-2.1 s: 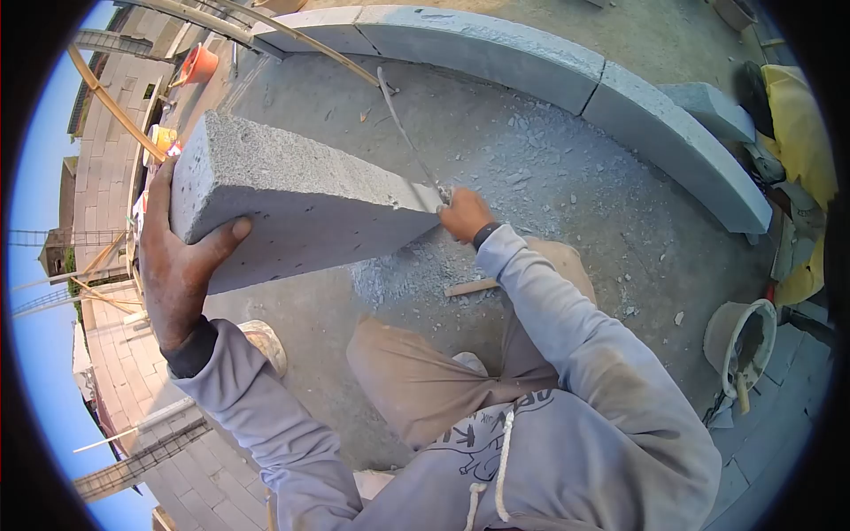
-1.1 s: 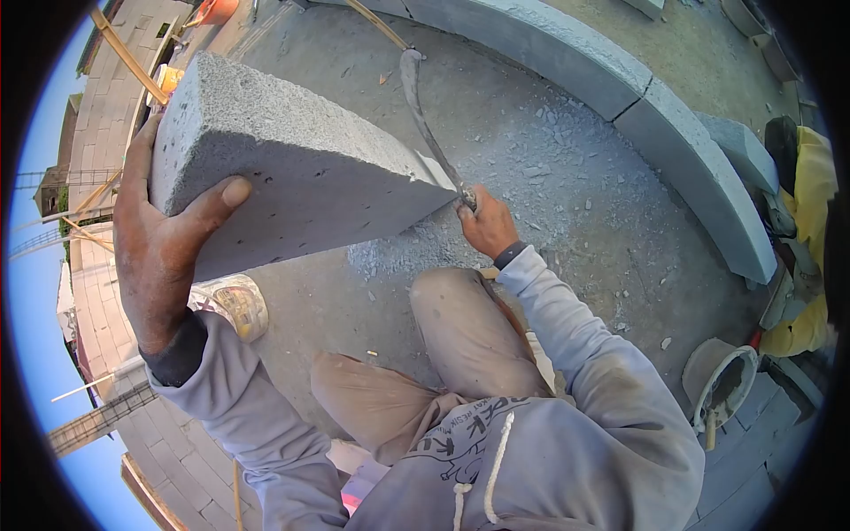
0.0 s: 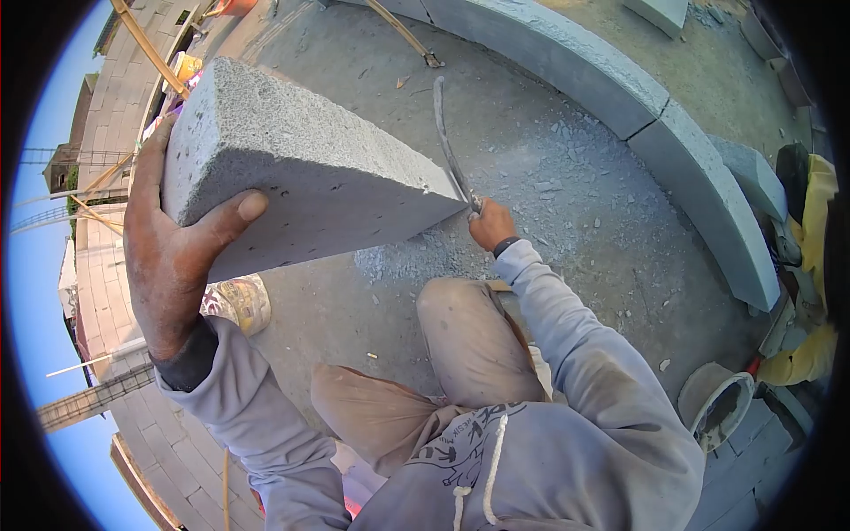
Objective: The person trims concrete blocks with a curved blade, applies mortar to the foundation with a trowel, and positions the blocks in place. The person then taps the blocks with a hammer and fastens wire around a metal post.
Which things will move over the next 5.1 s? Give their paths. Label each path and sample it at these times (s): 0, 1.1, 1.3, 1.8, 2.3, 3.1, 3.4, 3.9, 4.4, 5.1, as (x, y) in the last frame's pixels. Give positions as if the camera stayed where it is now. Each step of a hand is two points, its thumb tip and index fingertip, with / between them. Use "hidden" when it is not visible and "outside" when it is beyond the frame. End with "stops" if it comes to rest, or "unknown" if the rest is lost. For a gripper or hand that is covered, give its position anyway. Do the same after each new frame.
grey concrete block: (303, 173) (309, 180) (316, 178) (316, 177) (318, 179) (321, 182) stops
curved sickle blade: (449, 153) (436, 150) (444, 138) (450, 129) (444, 161) (445, 164) (456, 131) (448, 162) stops

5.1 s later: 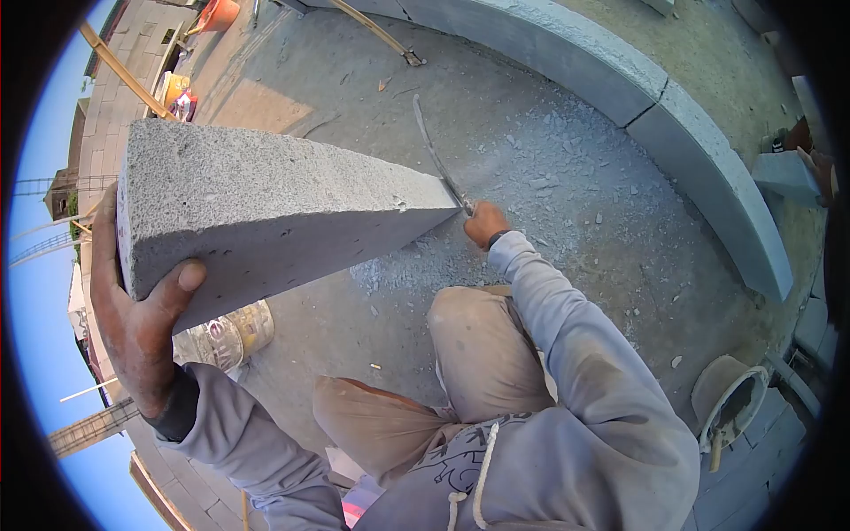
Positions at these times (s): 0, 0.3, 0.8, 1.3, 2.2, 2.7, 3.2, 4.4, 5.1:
curved sickle blade: (437, 162) (434, 163) (437, 159) (444, 143) (440, 172) (442, 173) (452, 180) (400, 159) (444, 173)
right hand: (467, 218)/(472, 209) (464, 219)/(468, 211) (466, 220)/(470, 213) (466, 211)/(467, 203) (471, 218)/(475, 214) (467, 233)/(470, 223) (483, 237)/(485, 234) (450, 228)/(452, 215) (477, 225)/(477, 223)

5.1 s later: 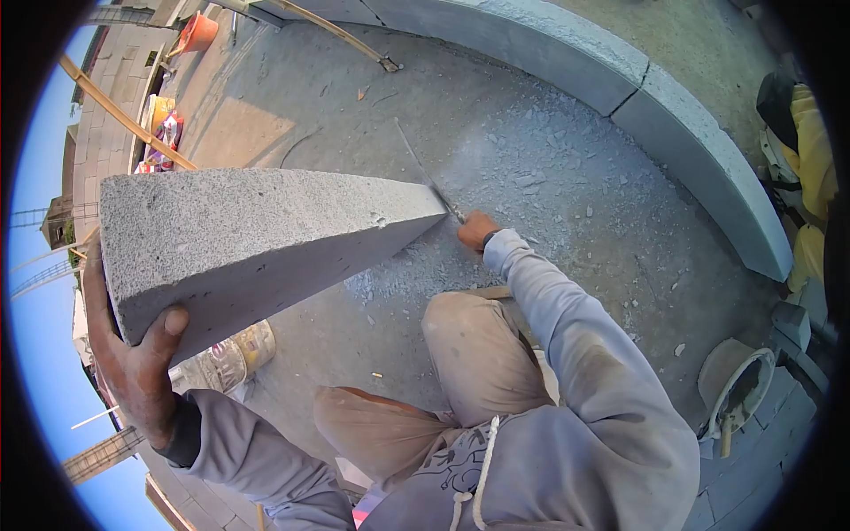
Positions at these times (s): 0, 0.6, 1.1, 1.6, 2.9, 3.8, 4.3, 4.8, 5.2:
grey concrete block: (259, 252) (269, 252) (279, 259) (271, 288) (276, 314) (270, 339) (258, 334) (279, 321) (263, 338)
curved sickle blade: (428, 178) (398, 171) (420, 193) (438, 177) (570, 191) stops
left hand: (170, 302)/(101, 234) (175, 306)/(117, 237) (165, 315)/(101, 224) (170, 313)/(103, 226) (170, 287)/(104, 219) (174, 321)/(95, 241) (168, 312)/(96, 247) (169, 303)/(96, 225) (173, 323)/(97, 244)
right hand: (465, 228)/(465, 226) (455, 238)/(455, 231) (452, 228)/(453, 226) (485, 239)/(488, 232) (564, 312)/(592, 289) (572, 310)/(597, 287) (564, 300)/(587, 276) stops

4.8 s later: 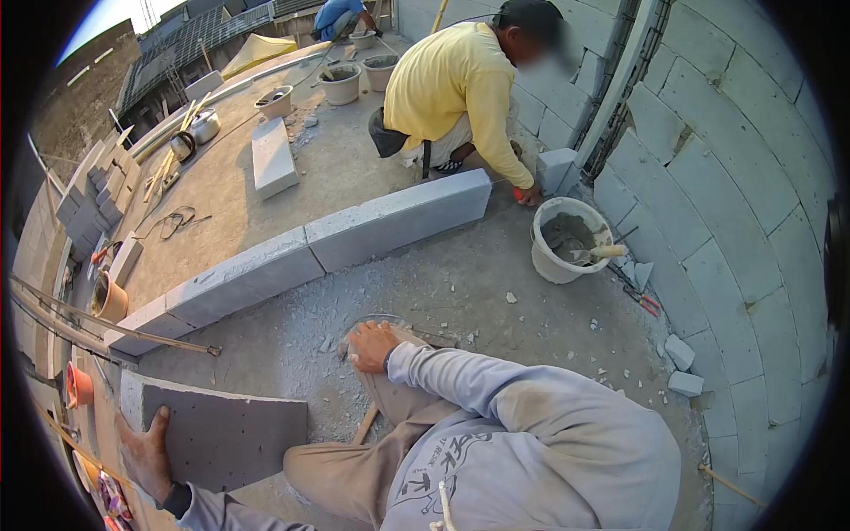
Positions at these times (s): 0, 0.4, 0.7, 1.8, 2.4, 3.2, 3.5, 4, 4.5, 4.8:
grey concrete block: (212, 430) (204, 425) (189, 435) (193, 433) (195, 429) (194, 432) (194, 431) (205, 414) (191, 406) (189, 405)
curved sickle blade: (356, 327) (356, 327) (356, 327) (356, 327) (356, 327) (356, 327) (356, 327) (356, 327) (393, 323) (350, 353)
right hand: (353, 357)/(353, 338) (354, 358)/(354, 338) (351, 360)/(350, 339) (347, 362)/(348, 341) (348, 362)/(348, 342) (345, 361)/(344, 340) (344, 361)/(343, 342) (393, 364)/(400, 343) (420, 342)/(421, 326) (378, 371)/(382, 362)

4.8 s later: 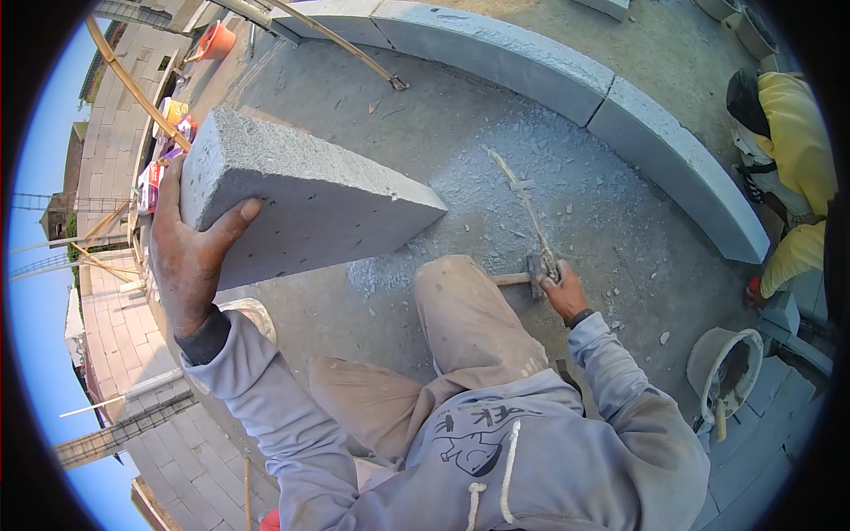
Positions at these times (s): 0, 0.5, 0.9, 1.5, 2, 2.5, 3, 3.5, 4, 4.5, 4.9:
grey concrete block: (305, 196) (300, 196) (295, 190) (303, 192) (306, 199) (312, 207) (306, 206) (254, 250) (293, 192) (298, 204) (310, 266)
curved sickle blade: (530, 212) (432, 192) (436, 196) (416, 174) (410, 168) (412, 172) (471, 217) (510, 230) (539, 246) (572, 243) (560, 266)
left hand: (252, 201)/(187, 159) (259, 206)/(183, 164) (253, 208)/(185, 166) (256, 208)/(180, 166) (255, 213)/(178, 173) (265, 222)/(189, 175) (255, 205)/(186, 162) (247, 218)/(166, 168) (316, 270)/(281, 228) (316, 276)/(280, 249) (312, 291)/(275, 263)
right hand: (540, 277)/(551, 270) (457, 249)/(460, 240) (464, 251)/(467, 241) (462, 230)/(457, 220) (455, 224)/(454, 215) (458, 233)/(453, 228) (492, 254)/(494, 250) (534, 282)/(545, 280) (561, 304)/(573, 302) (588, 322)/(602, 320) (582, 311)/(585, 311)

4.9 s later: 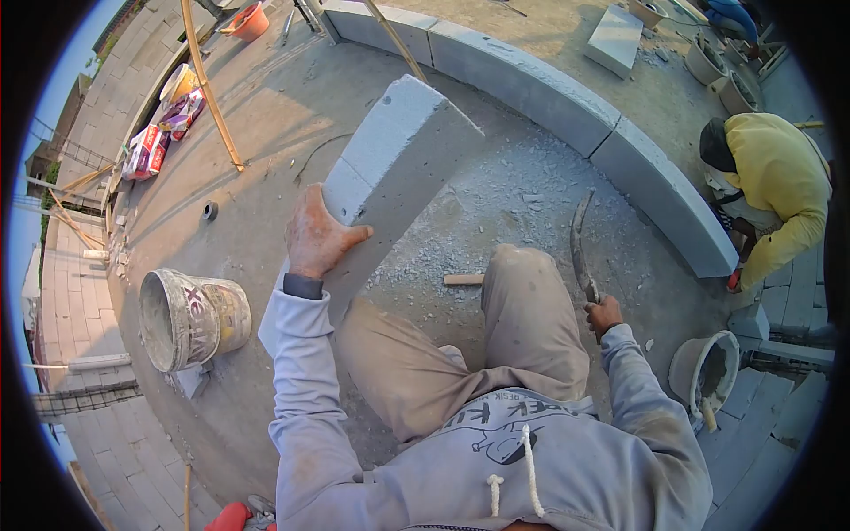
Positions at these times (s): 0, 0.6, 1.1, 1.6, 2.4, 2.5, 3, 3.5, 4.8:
grey concrete block: (369, 206) (405, 246) (391, 257) (390, 257) (404, 245) (403, 244) (404, 241) (405, 241) (415, 237)
curved sickle blade: (579, 252) (523, 172) (462, 152) (459, 108) (488, 117) (465, 156) (464, 154) (463, 158) (482, 136)
left hand: (365, 231)/(327, 197) (422, 250)/(398, 223) (456, 231)/(429, 188) stops
right hand: (587, 305)/(589, 307) (548, 238)/(556, 232) (510, 203)/(519, 192) (502, 180)/(511, 168) (508, 177)/(515, 172) (504, 207)/(510, 201) (502, 206)/(511, 200) (503, 207)/(510, 200) (506, 195)/(511, 190)

